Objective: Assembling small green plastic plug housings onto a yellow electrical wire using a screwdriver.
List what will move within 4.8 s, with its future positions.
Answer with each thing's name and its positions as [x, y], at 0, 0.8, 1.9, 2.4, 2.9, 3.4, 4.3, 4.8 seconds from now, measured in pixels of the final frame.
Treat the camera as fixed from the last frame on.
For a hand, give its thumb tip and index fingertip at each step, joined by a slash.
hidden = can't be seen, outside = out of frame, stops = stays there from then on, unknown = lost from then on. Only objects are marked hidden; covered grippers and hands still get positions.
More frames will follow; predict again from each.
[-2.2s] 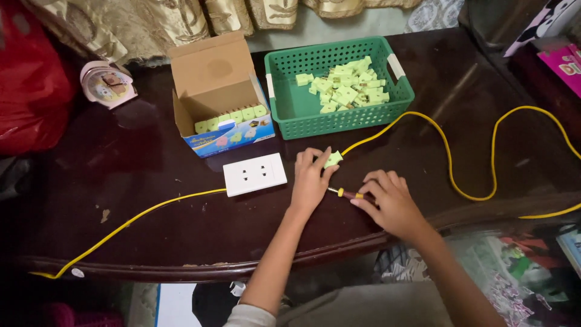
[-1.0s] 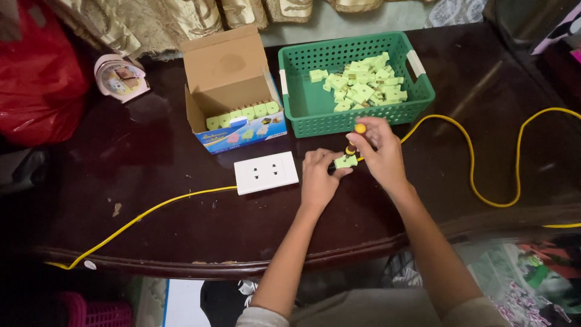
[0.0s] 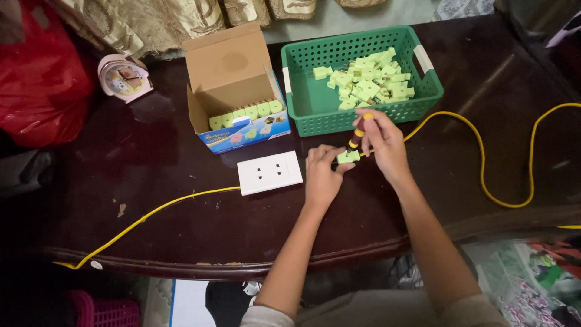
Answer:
right hand: [371, 119]/[359, 112] [373, 123]/[365, 104] [364, 123]/[368, 119] [364, 127]/[351, 116] [357, 123]/[365, 115] [367, 119]/[357, 119] [370, 116]/[361, 123] [383, 111]/[360, 108]

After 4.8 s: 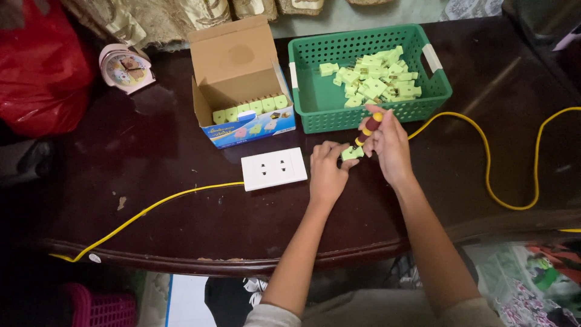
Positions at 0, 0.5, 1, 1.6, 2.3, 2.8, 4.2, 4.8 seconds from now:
right hand: [391, 110]/[367, 106] [383, 112]/[375, 119] [381, 117]/[372, 110] [380, 114]/[365, 110] [373, 119]/[370, 121] [378, 119]/[371, 113] [373, 119]/[364, 107] [372, 118]/[369, 115]

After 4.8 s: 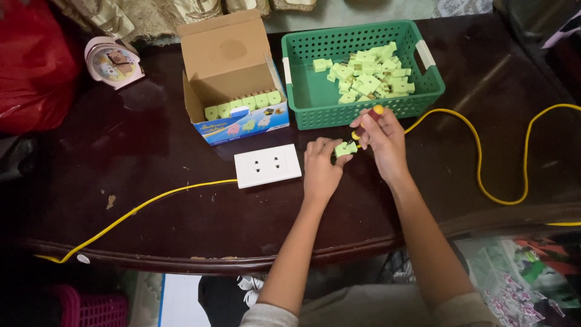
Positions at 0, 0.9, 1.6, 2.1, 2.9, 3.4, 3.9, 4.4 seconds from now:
green plug housing cover half: [346, 148] [345, 150] [345, 150] [349, 165] [344, 152] [349, 165] [350, 164] [345, 160]
green plug housing base half: [346, 151] [345, 153] [345, 153] [349, 168] [345, 167] [345, 180] stops
left hand: [351, 156]/[342, 142] [351, 157]/[341, 143] [350, 157]/[341, 144] [355, 174]/[346, 159] [341, 153]/[336, 156] [340, 159]/[340, 162] [344, 157]/[344, 153] [338, 170]/[339, 160]
right hand: [366, 116]/[363, 112] [360, 122]/[354, 111] [388, 109]/[377, 101] [381, 110]/[374, 116] [377, 111]/[372, 118] [376, 111]/[372, 117] [378, 112]/[373, 117] [381, 114]/[387, 114]

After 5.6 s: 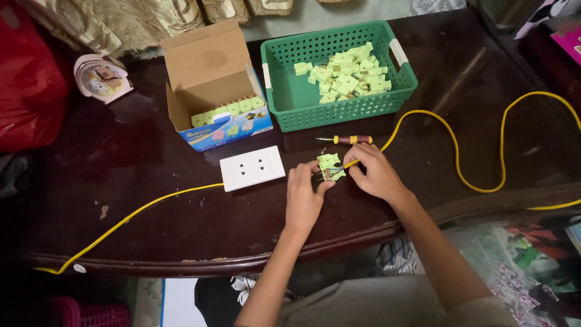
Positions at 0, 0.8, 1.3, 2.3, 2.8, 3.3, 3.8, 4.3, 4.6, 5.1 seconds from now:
brass plug prong: [325, 177] [323, 171] [325, 171] [329, 180] [321, 180] [311, 165] hidden hidden hidden hidden
left hand: [334, 185]/[320, 166] [321, 172]/[320, 170] [322, 171]/[324, 173] [325, 176]/[331, 180] [316, 170]/[320, 173] [310, 166]/[306, 155] [335, 173]/[329, 170] [331, 166]/[326, 167] [329, 163]/[326, 164] [332, 166]/[330, 163]
right hand: [352, 167]/[348, 165] [349, 157]/[348, 162] [349, 159]/[349, 165] [346, 165]/[347, 169] [344, 167]/[345, 171] [353, 151]/[352, 157] [355, 151]/[353, 156] [354, 150]/[352, 154] [351, 152]/[350, 156] [345, 160]/[343, 164]

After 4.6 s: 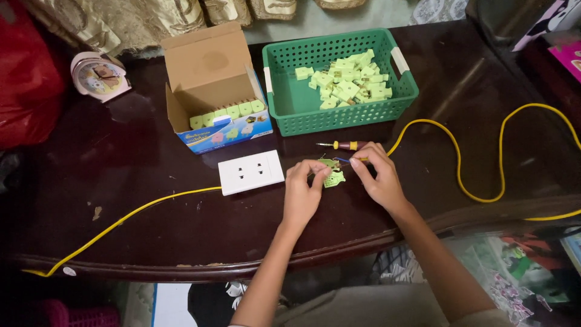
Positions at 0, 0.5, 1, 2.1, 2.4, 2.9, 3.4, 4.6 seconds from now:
maroon and yellow screwdriver: [345, 145] [345, 145] [345, 145] [346, 160] stops
yellow electrical wire: [422, 120] [419, 122] [435, 112] stops
brass plug prong: [330, 170] [329, 171] [318, 153] [315, 150] [316, 150] [318, 151] [318, 150] [319, 157]
left hand: [330, 170]/[326, 171] [332, 173]/[330, 170] [313, 156]/[314, 156] [310, 156]/[309, 150] [314, 156]/[312, 146] [317, 158]/[316, 149] [316, 158]/[315, 151] [321, 164]/[321, 154]
right hand: [352, 159]/[350, 163] [345, 167]/[344, 171] [360, 146]/[359, 146] [339, 166]/[341, 151] [336, 168]/[338, 153] [335, 166]/[335, 153] [336, 165]/[334, 148] [338, 168]/[342, 158]

